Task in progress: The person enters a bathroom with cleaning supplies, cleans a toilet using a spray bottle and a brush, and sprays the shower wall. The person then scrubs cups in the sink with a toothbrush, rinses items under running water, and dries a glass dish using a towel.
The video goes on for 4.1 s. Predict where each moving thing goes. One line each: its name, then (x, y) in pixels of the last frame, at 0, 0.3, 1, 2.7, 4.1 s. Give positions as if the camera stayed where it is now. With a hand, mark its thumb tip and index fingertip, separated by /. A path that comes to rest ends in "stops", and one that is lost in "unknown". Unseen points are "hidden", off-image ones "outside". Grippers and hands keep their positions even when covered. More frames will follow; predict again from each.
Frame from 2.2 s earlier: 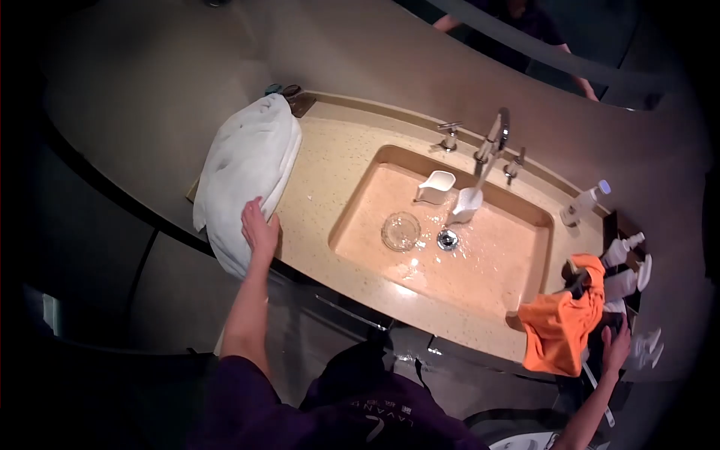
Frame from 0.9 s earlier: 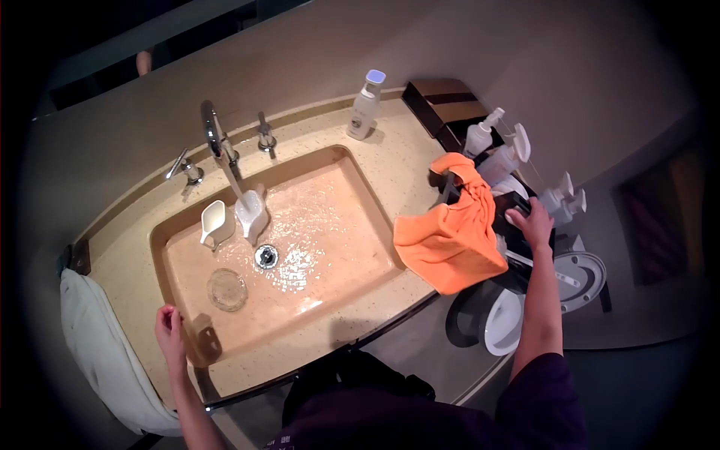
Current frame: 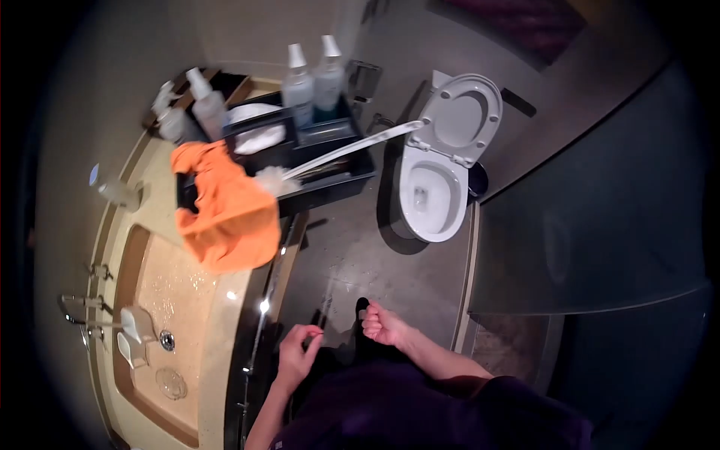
orange cloth: (225, 210) (225, 210) (225, 210) (159, 316) (207, 263)
left hand: (319, 336)/(318, 330) (359, 300)/(359, 302) (282, 327)/(283, 326) (144, 342)/(131, 318) (177, 359)/(170, 353)
right hand: (368, 300)/(378, 313) (462, 246)/(459, 242) (417, 286)/(414, 290) (150, 381)/(137, 367) (133, 285)/(138, 272)

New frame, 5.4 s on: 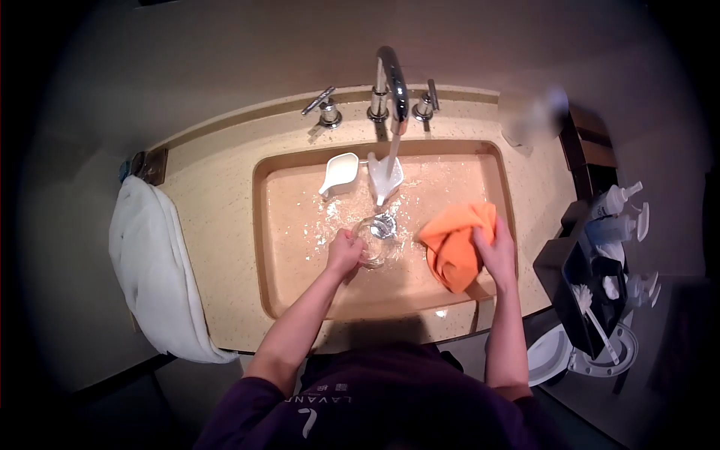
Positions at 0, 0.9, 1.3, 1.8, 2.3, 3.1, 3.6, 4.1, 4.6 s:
orange cloth: (458, 242) (421, 239) (407, 238) (416, 256) (419, 260) (398, 268) stops
clear glass dish: (372, 241) (386, 240) (371, 232) (344, 235) (251, 272) (146, 332) (124, 316) (143, 290) (153, 280)
white towel: (155, 270) (155, 270) (155, 270) (155, 270) (155, 270) (128, 288) (155, 294) (155, 320) (135, 349)
left hand: (359, 238)/(356, 237) (373, 231)/(375, 227) (358, 231)/(355, 226) (325, 242)/(330, 223) (236, 282)/(240, 270) (134, 328)/(141, 319) (112, 319)/(119, 308) (138, 331)/(136, 313) (86, 372)/(87, 361)
right hand: (471, 229)/(485, 213) (407, 243)/(407, 233) (408, 228)/(408, 208) (430, 254)/(426, 237) (388, 283)/(381, 275) (132, 245)/(132, 234) (151, 289)/(152, 277) (157, 296)/(158, 289) (142, 271)/(143, 254)

